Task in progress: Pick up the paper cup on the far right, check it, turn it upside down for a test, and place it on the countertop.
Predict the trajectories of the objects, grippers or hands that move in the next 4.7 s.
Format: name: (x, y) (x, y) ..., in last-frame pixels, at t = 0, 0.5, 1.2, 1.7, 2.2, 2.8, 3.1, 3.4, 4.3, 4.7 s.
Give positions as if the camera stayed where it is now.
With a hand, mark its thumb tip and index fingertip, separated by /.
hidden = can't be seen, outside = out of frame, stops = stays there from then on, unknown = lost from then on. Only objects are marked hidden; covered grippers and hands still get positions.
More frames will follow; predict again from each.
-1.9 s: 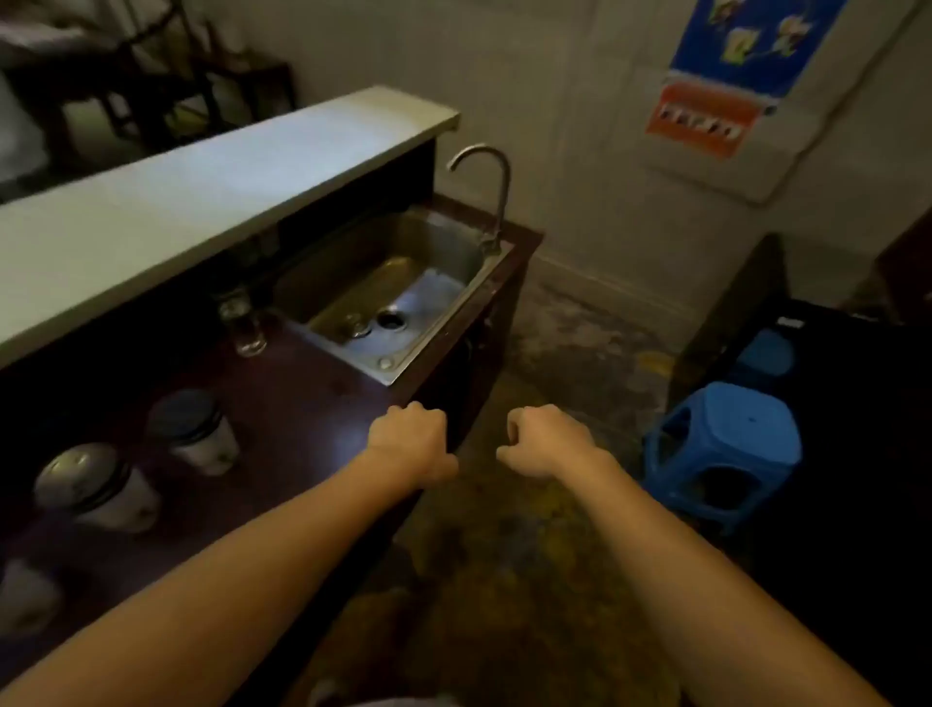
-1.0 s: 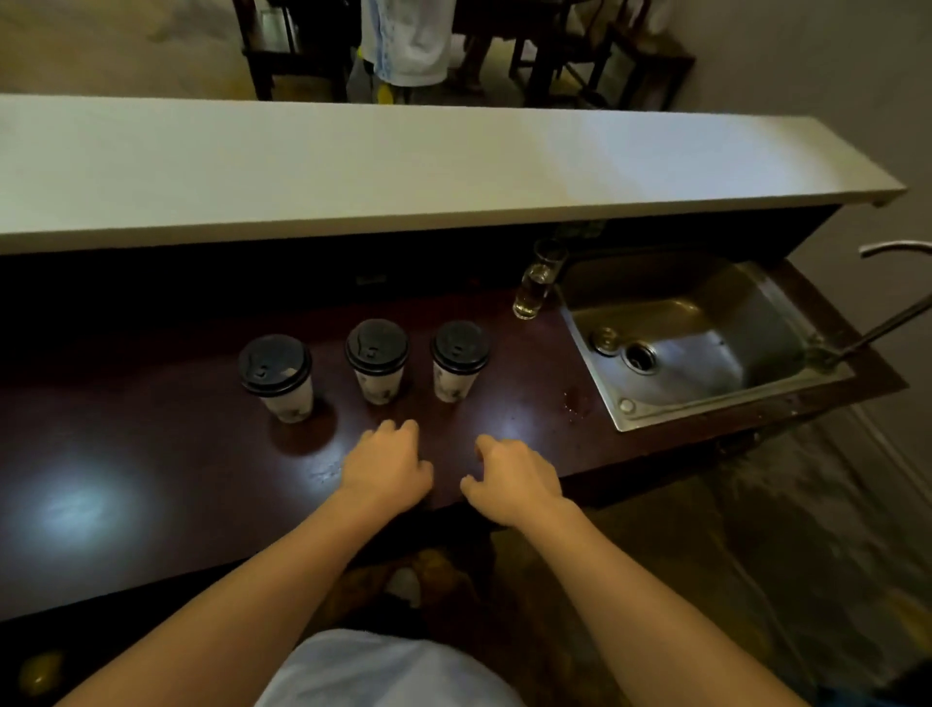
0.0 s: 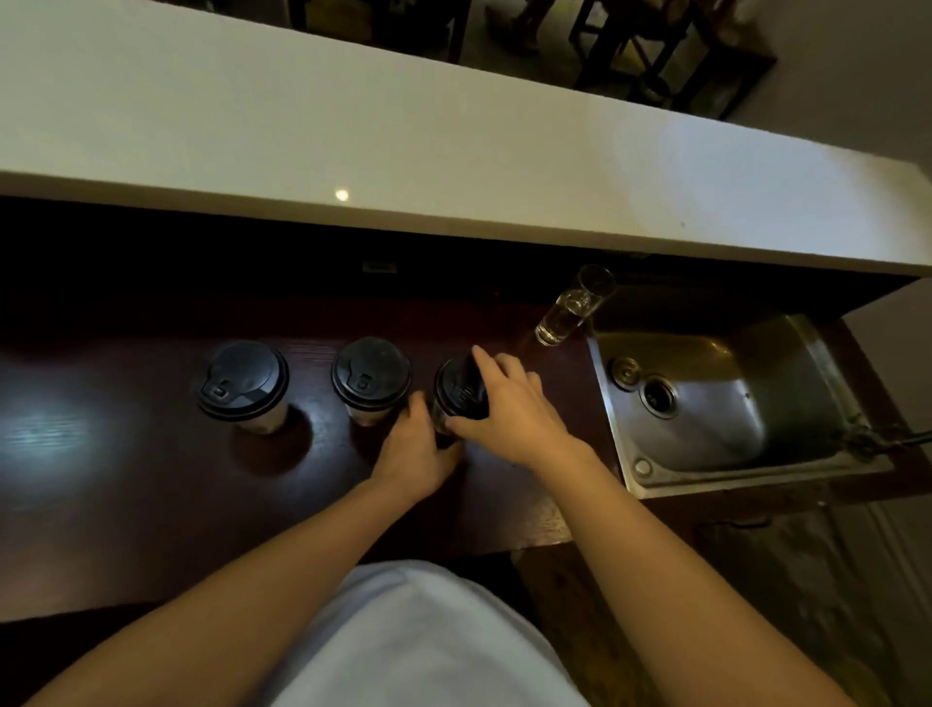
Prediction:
white paper cup with black lid: (460, 391) (481, 401) (482, 403) (486, 404) (501, 392) (501, 398) (499, 399) stops
left hand: (465, 444)/(433, 404) (479, 456)/(461, 405) (480, 459)/(468, 401) (488, 462)/(480, 396) (486, 441)/(486, 373) (473, 374)/(492, 385) (473, 374)/(484, 390) (470, 374)/(479, 382) (467, 367)/(467, 391) (469, 370)/(468, 386)
right hand: (449, 419)/(479, 342) (473, 414)/(493, 358) (482, 398)/(487, 352) (486, 410)/(481, 357) (493, 420)/(521, 351) (535, 389)/(514, 382) (536, 389)/(513, 388) stops

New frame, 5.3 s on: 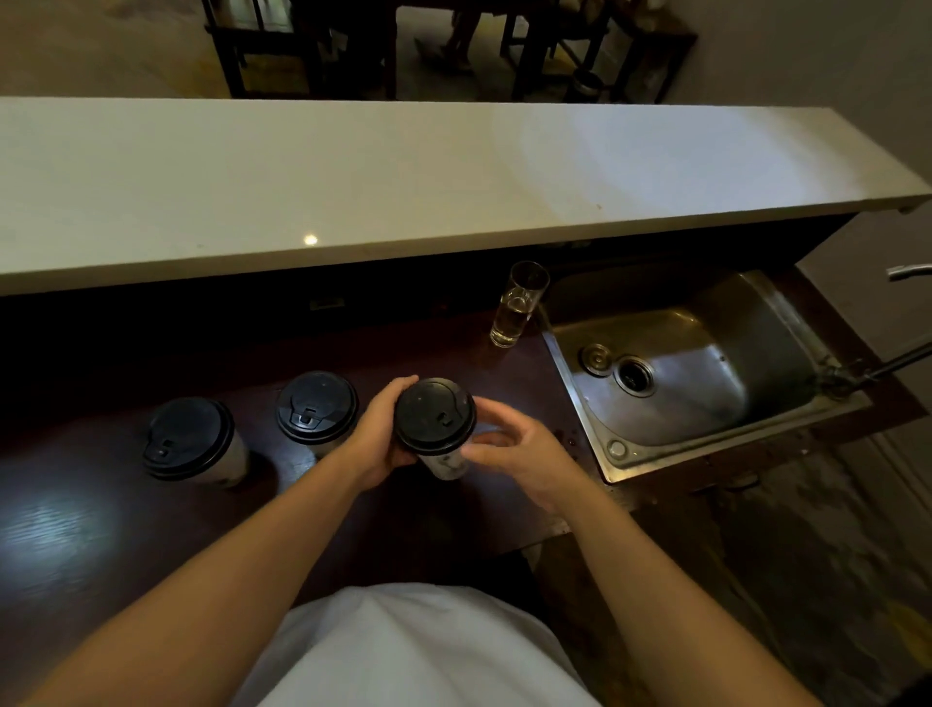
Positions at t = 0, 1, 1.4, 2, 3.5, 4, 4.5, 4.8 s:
white paper cup with black lid: (437, 426) (516, 351) (520, 295) (514, 307) (506, 320) (470, 167) (461, 150) (460, 147)
left hand: (421, 380)/(441, 403) (450, 478)/(404, 448) (452, 479)/(402, 448) (450, 480)/(402, 451) (511, 369)/(500, 319) (469, 222)/(450, 177) (458, 199)/(447, 164) (455, 197)/(446, 163)
right hand: (464, 452)/(464, 402) (519, 385)/(495, 325) (523, 329)/(472, 287) (515, 341)/(468, 296) (497, 364)/(499, 295) (475, 210)/(481, 154) (485, 187)/(469, 180) (488, 185)/(467, 176)

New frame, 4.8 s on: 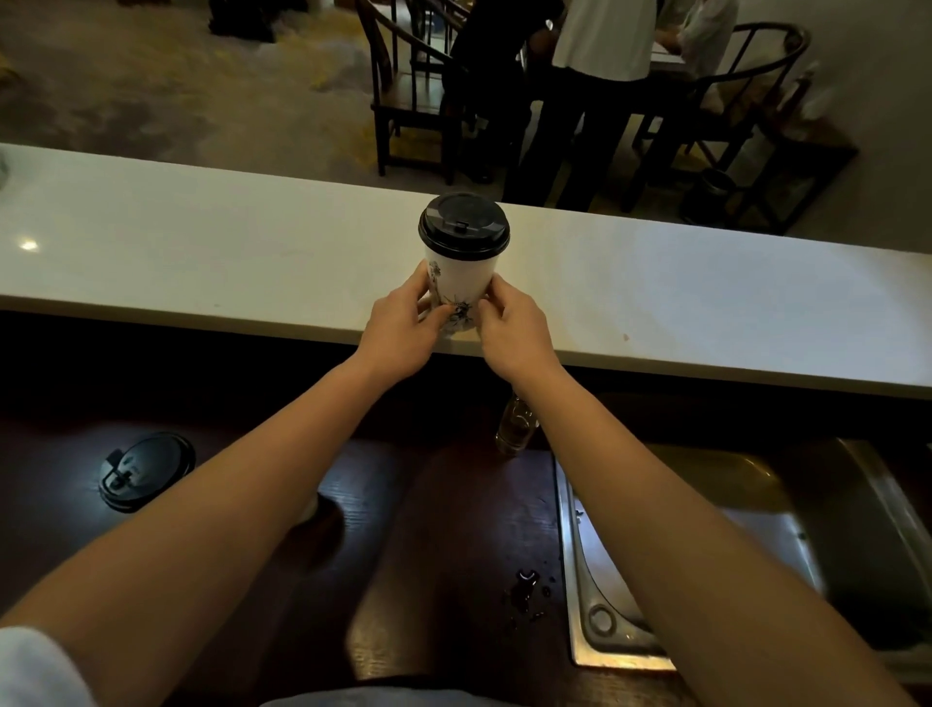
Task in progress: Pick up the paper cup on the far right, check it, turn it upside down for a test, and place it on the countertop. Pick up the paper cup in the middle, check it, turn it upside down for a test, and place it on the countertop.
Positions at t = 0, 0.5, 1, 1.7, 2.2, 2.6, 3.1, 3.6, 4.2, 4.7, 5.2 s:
white paper cup with black lid: (307, 507) (307, 507) (307, 507) (244, 475) (275, 481) (268, 490) (254, 498) (256, 497) (266, 512) (260, 520) (256, 519)
left hand: (449, 305)/(451, 270) (376, 348)/(375, 355) (280, 592)/(276, 595) (286, 518)/(284, 464) (302, 529)/(305, 461) (312, 540)/(309, 474) (312, 534)/(311, 487) (303, 541)/(306, 479) (270, 487)/(294, 476) (258, 489)/(281, 486) (260, 486)/(266, 490)
right hand: (484, 300)/(469, 286) (464, 340)/(448, 348) (320, 536)/(325, 525) (258, 510)/(310, 429) (298, 479)/(330, 450) (278, 507)/(322, 452) (268, 525)/(279, 454) (278, 528)/(291, 445) (316, 512)/(341, 482) (335, 507)/(315, 505) (334, 514)/(314, 505)

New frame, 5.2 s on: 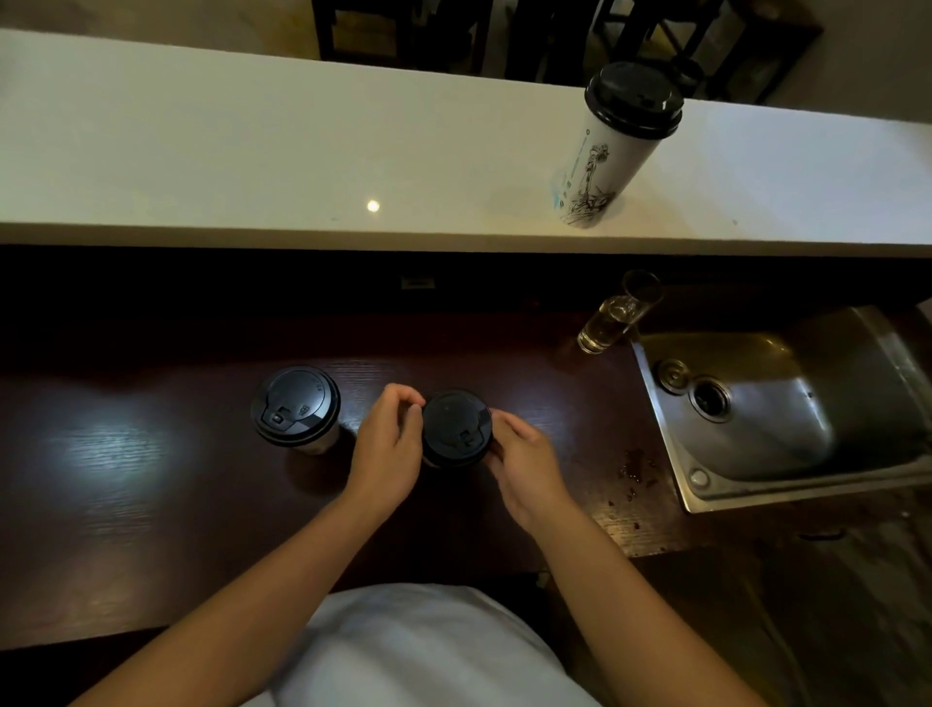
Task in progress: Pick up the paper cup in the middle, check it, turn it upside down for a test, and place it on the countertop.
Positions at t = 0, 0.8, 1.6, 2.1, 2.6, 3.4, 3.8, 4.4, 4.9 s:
white paper cup with black lid: (456, 429) (452, 428) (447, 463) (491, 393) (528, 331) (533, 357) (509, 329) (500, 389) (492, 358)
left hand: (414, 405)/(425, 407) (412, 404)/(424, 413) (421, 376)/(448, 406) (437, 482)/(406, 420) (439, 483)/(408, 420) (438, 483)/(408, 419) (438, 481)/(409, 419) (440, 478)/(410, 416) (478, 411)/(467, 341)
right hand: (488, 421)/(469, 416) (490, 410)/(466, 408) (448, 504)/(447, 429) (480, 437)/(501, 369) (519, 358)/(492, 302) (506, 370)/(505, 336) (490, 378)/(512, 300) (490, 435)/(505, 366) (496, 407)/(496, 341)

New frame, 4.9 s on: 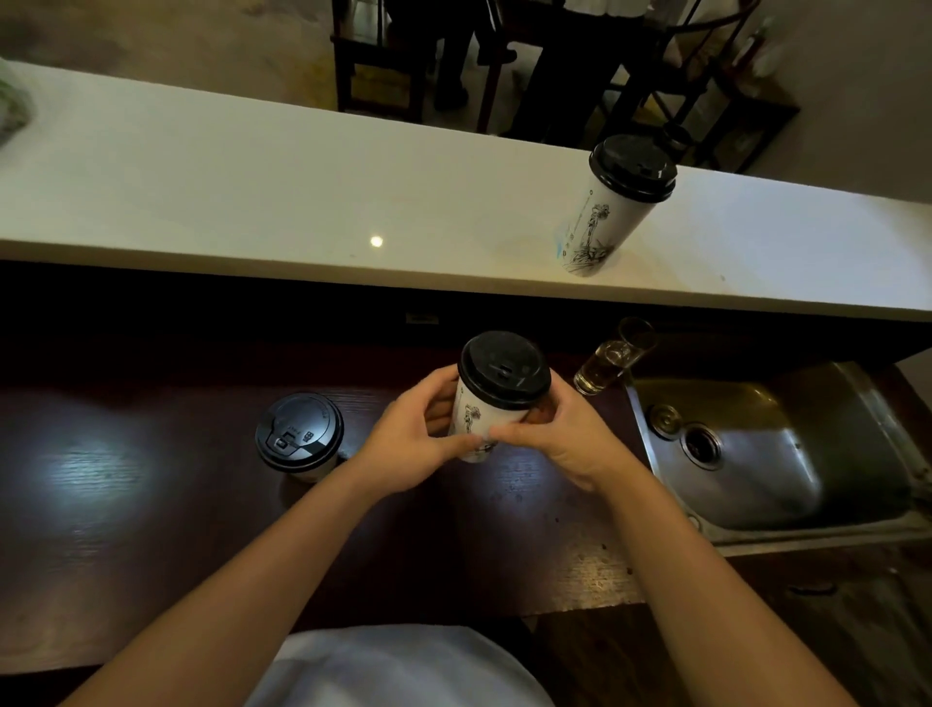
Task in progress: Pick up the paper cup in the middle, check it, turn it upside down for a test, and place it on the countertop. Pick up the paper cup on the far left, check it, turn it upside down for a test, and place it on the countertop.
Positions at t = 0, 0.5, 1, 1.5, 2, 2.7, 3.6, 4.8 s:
white paper cup with black lid: (497, 394) (484, 282) (484, 203) (470, 196) (467, 189) stops
white paper cup with black lid: (301, 436) (301, 436) (301, 436) (301, 436) (301, 436) (301, 436) (261, 428) (318, 427)
left hand: (479, 445)/(471, 376) (489, 340)/(446, 268) (476, 272)/(451, 182) (458, 268)/(438, 186) (453, 260)/(433, 181) (425, 280)/(382, 207) (249, 493)/(261, 425) (355, 490)/(343, 425)
right hand: (497, 441)/(499, 377) (494, 335)/(496, 297) (490, 258)/(492, 224) (480, 251)/(478, 222) (473, 247)/(473, 218) (475, 262)/(485, 274) (304, 457)/(302, 382) (350, 437)/(334, 377)

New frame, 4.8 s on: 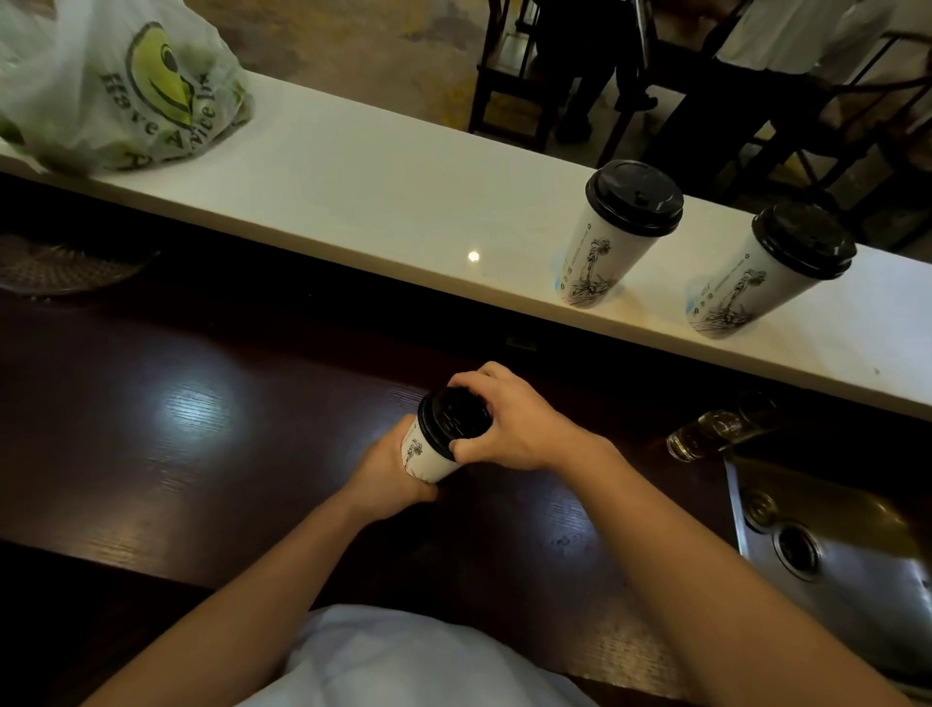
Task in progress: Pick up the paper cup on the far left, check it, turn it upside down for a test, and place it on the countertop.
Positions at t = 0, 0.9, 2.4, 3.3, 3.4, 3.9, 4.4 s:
white paper cup with black lid: (443, 433) (457, 448) (453, 442) stops
left hand: (437, 496)/(439, 431) (442, 509)/(456, 462) (422, 411)/(448, 427) (416, 416)/(437, 405) (418, 418)/(436, 399) (411, 421)/(429, 397) (417, 401)/(432, 415)
right hand: (452, 446)/(446, 385) (476, 467)/(436, 411) (491, 434)/(473, 423) (488, 430)/(466, 425) (490, 427)/(466, 424) (492, 436)/(482, 422) (489, 428)/(472, 417)

